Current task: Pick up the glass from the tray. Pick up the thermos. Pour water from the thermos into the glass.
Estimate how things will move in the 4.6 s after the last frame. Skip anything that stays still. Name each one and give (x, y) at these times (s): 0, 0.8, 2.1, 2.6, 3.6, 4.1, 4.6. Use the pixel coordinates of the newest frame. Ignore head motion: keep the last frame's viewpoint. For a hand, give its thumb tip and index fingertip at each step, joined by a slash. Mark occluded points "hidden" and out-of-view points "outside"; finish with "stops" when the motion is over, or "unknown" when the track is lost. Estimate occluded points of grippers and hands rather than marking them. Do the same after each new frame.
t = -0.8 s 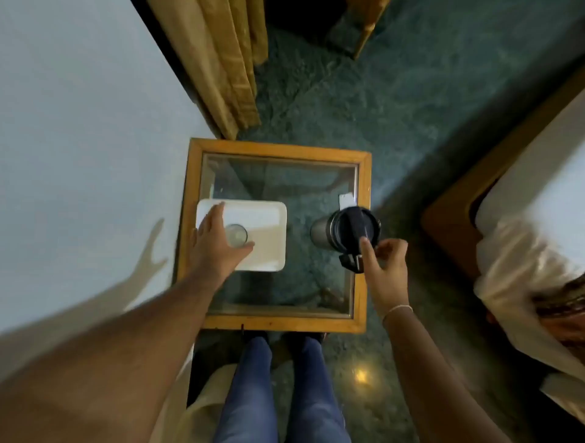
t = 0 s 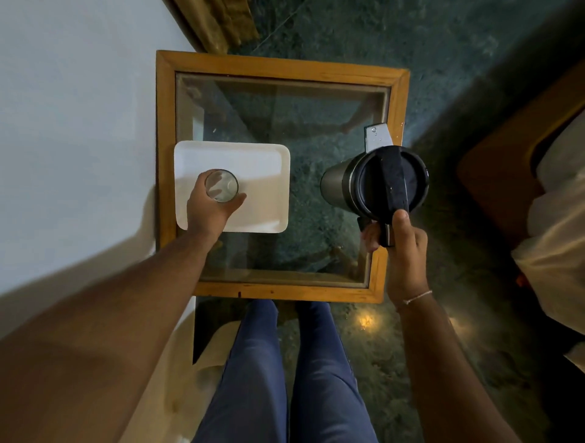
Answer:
clear drinking glass: (221, 185) (150, 85) hidden hidden hidden hidden hidden
steel thermos with black lid: (375, 184) outside hidden hidden hidden hidden hidden
left hand: (246, 190)/(219, 169) (231, 108)/(145, 28) unknown

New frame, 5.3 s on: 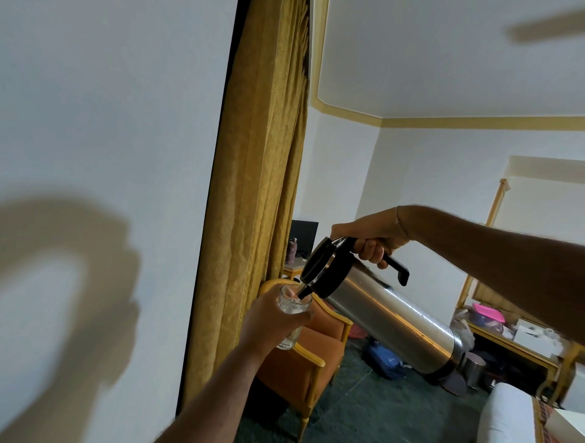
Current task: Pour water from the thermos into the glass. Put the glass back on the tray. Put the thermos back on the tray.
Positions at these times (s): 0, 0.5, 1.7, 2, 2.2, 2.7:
clear drinking glass: (290, 317) (286, 318) outside outside outside outside
steel thermos with black lid: (380, 308) (367, 319) outside outside outside outside
left hand: (315, 313)/(297, 299) (311, 312)/(295, 298) outside outside outside outside
right hand: (337, 239)/(364, 243) (333, 231)/(366, 257) outside outside outside outside

